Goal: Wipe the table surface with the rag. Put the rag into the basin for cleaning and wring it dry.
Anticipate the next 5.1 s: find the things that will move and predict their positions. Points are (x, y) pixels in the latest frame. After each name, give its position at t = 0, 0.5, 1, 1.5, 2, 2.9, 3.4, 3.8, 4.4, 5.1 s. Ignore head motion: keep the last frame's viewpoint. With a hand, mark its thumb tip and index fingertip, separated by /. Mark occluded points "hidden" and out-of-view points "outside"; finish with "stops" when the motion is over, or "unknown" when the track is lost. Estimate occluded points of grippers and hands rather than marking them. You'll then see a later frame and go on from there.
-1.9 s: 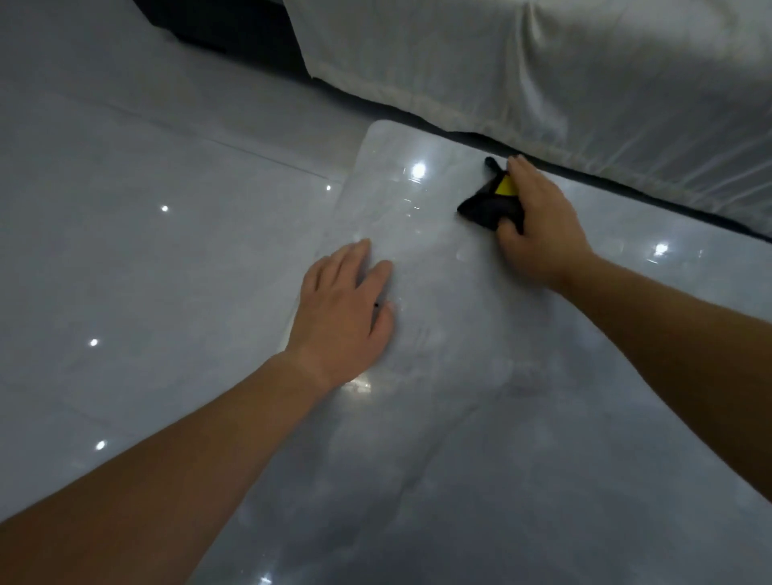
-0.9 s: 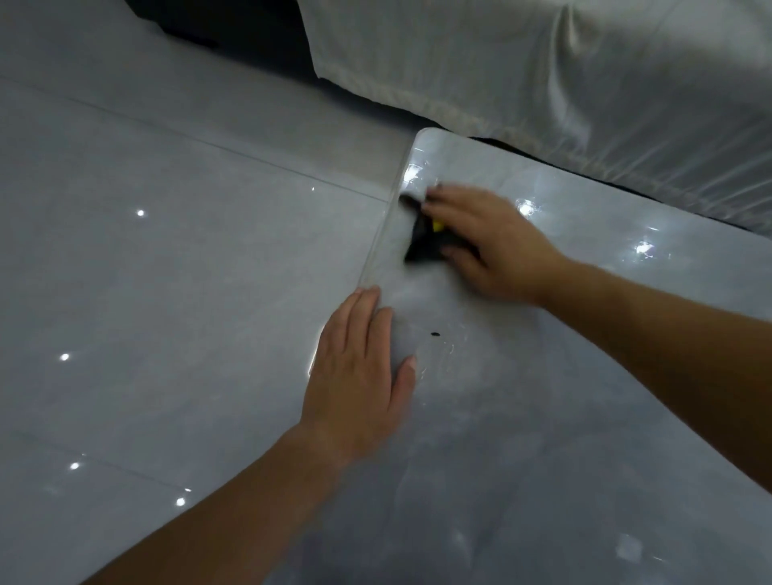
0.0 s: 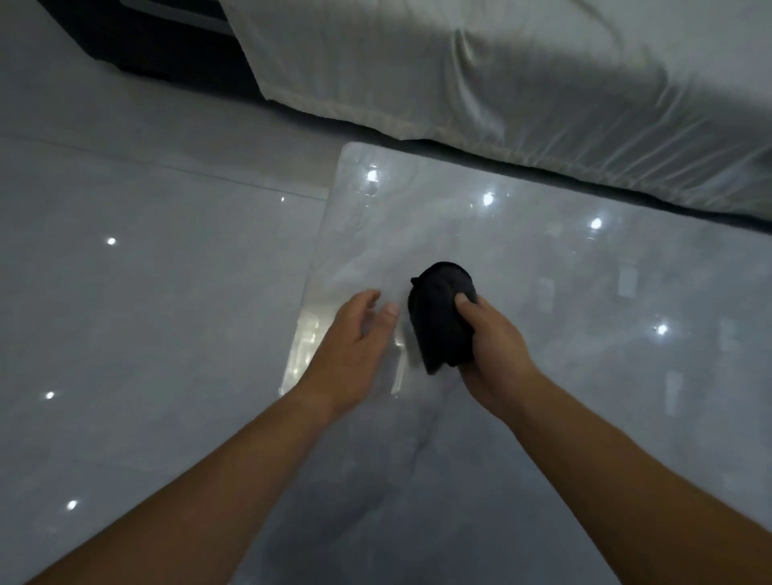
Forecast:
black and yellow rag: (440, 315) (674, 464) outside outside outside outside outside outside outside outside
left hand: (396, 305)/(387, 296) (697, 427)/(661, 420) outside outside outside outside outside outside outside outside
right hand: (454, 298)/(439, 290) outside/(677, 443) outside outside outside outside outside outside outside outside

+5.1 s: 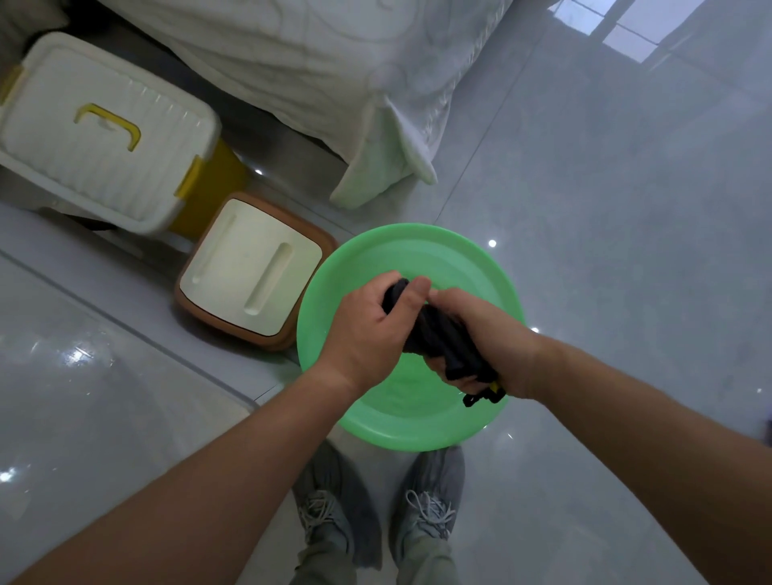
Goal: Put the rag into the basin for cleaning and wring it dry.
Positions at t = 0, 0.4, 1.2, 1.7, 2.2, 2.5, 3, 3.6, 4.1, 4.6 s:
black and yellow rag: (437, 334) (405, 338) (410, 333) (405, 343) (404, 361) (400, 360) (411, 332) (397, 358) (402, 352) (355, 362)
left hand: (425, 277)/(402, 313) (396, 301)/(398, 339) (391, 316)/(376, 271) (406, 294)/(387, 333) (403, 329)/(405, 348) (402, 343)/(394, 354) (394, 322)/(391, 296) (403, 340)/(391, 353) (387, 313)/(380, 329) (311, 326)/(296, 334)
right hand: (416, 293)/(429, 347) (408, 311)/(423, 345) (410, 305)/(396, 315) (403, 299)/(414, 334) (410, 318)/(423, 354) (401, 322)/(418, 344) (410, 306)/(411, 324) (397, 314)/(423, 345) (408, 320)/(408, 345) (381, 316)/(386, 332)

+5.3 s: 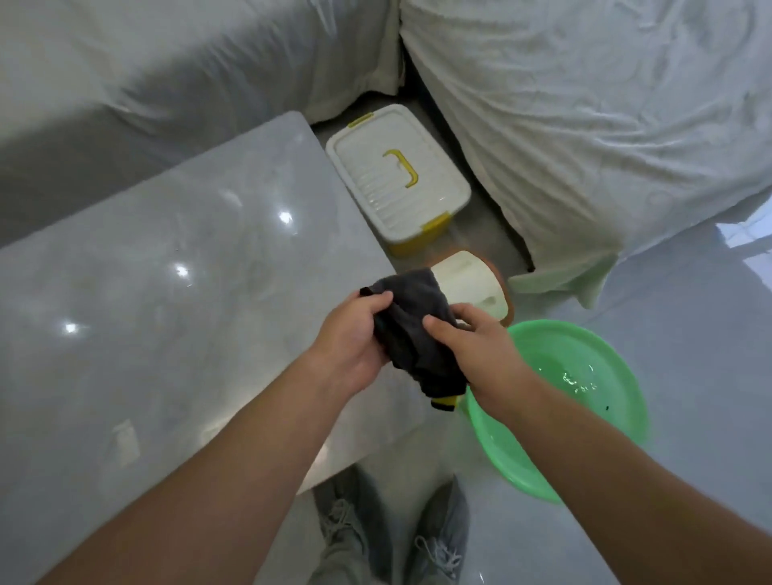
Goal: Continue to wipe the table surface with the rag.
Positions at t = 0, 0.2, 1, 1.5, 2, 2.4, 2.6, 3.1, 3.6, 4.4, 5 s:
black and yellow rag: (415, 332) (342, 323) (242, 192) (181, 198) (168, 198) (216, 284) (214, 206) (279, 383) (291, 237) (360, 305) (241, 413)
left hand: (390, 298)/(398, 289) (296, 290)/(314, 279) (183, 239)/(178, 218) (151, 261)/(144, 248) (127, 275)/(113, 261) (168, 331)/(167, 316) (190, 334)/(184, 319) (226, 376)/(221, 356) (256, 366)/(240, 347) (301, 396)/(297, 376) (106, 520)/(91, 496)
right hand: (421, 317)/(427, 315) (349, 285)/(351, 284) (236, 212)/(238, 183) (172, 223)/(162, 199) (161, 221)/(147, 194) (234, 301)/(208, 287) (207, 229)/(200, 202) (301, 398)/(269, 394) (299, 262)/(284, 238) (366, 335)/(350, 304) (225, 447)/(231, 399)

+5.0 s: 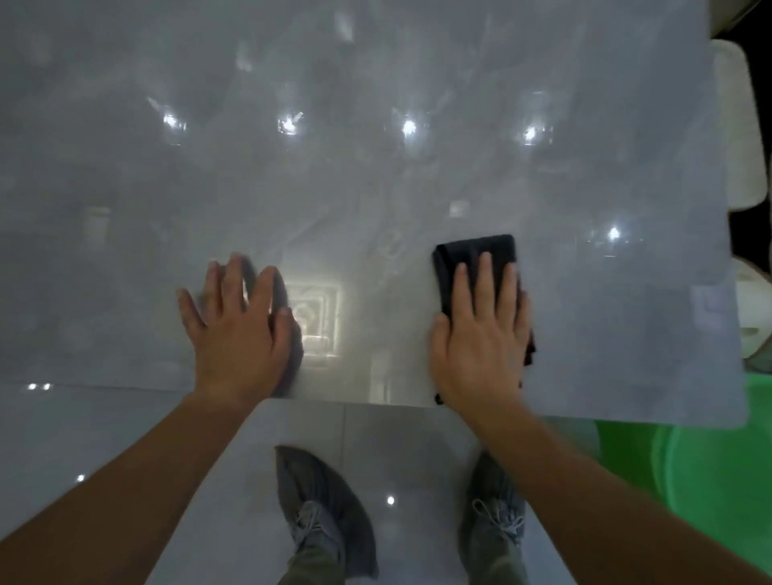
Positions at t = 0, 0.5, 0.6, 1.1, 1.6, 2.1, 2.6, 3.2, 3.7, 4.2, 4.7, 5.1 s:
black and yellow rag: (480, 289) (439, 156) (380, 159) (396, 148) (274, 130) (246, 98) (196, 48) outside (166, 181) (160, 262) (162, 250) (230, 254)
left hand: (278, 312)/(265, 276) (219, 274)/(220, 250) (200, 261)/(206, 241) (162, 239)/(181, 220) (155, 165)/(149, 135) (169, 126)/(146, 92) (150, 110)/(142, 88) (62, 74)/(41, 40) (72, 158)/(90, 145) (73, 214)/(89, 196) (67, 252)/(82, 223) outside/(12, 238)
right hand: (444, 315)/(468, 268) (418, 173)/(440, 133) (352, 186)/(368, 144) (381, 179)/(391, 140) (279, 162)/(268, 127) (244, 136)/(233, 102) (199, 81)/(189, 47) (161, 29)/outside (186, 201)/(161, 180) (168, 303)/(136, 269) (163, 299)/(151, 254) (210, 291)/(233, 246)

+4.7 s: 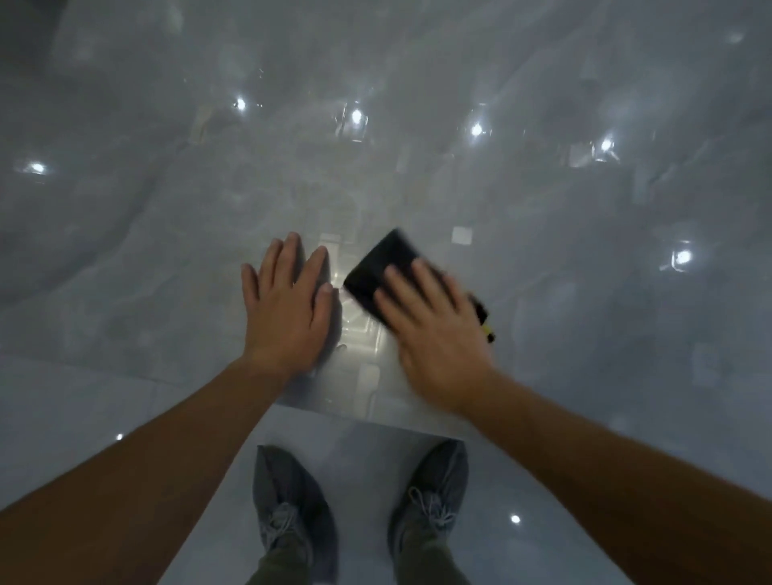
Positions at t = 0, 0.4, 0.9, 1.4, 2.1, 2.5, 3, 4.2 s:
black and yellow rag: (403, 288) (480, 301) (280, 261) (180, 321) (147, 319) (287, 99) (181, 212) (146, 77)
left hand: (322, 284)/(317, 250) (245, 289)/(250, 257) (134, 261)/(146, 233) (104, 247)/(127, 224) (81, 208)/(106, 192) (119, 164)/(133, 144) (96, 145)/(124, 131) (61, 41)/(77, 32)
right hand: (405, 340)/(388, 290) (457, 338)/(472, 291) (277, 304)/(275, 257) (180, 374)/(165, 329) (165, 359)/(139, 323) (272, 133)/(285, 92) (191, 249)/(172, 213) (146, 123)/(131, 87)

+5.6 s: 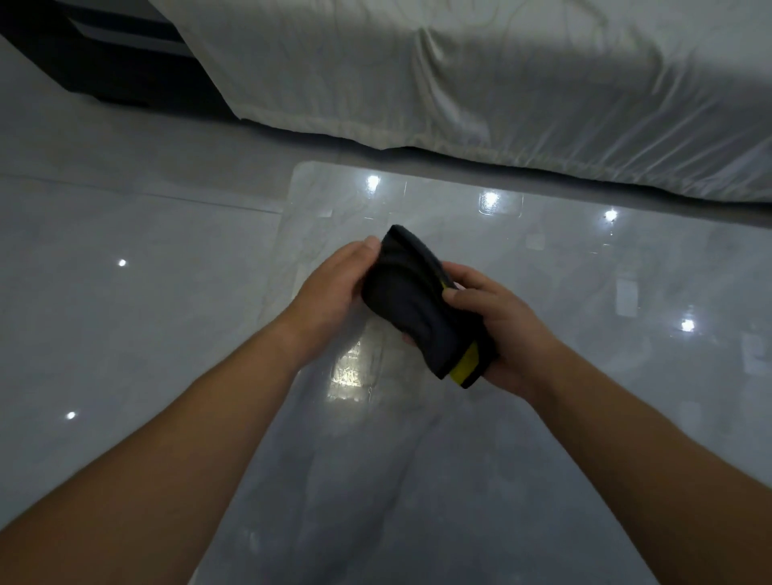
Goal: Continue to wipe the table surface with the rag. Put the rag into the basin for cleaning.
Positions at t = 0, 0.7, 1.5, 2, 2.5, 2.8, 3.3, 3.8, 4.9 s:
black and yellow rag: (422, 304) (420, 290) (445, 208) (346, 293) (326, 328) (356, 374) (306, 578) outside outside
left hand: (380, 242)/(397, 258) (353, 282)/(345, 247) (340, 304)/(328, 268) (315, 374)/(300, 336) (305, 463)/(283, 417) (296, 549)/(273, 497) outside outside outside
right hand: (443, 296)/(422, 273) (405, 328)/(384, 297) (413, 226)/(421, 184) (350, 330)/(317, 301) (330, 374)/(301, 330) (361, 419)/(331, 380) outside outside outside

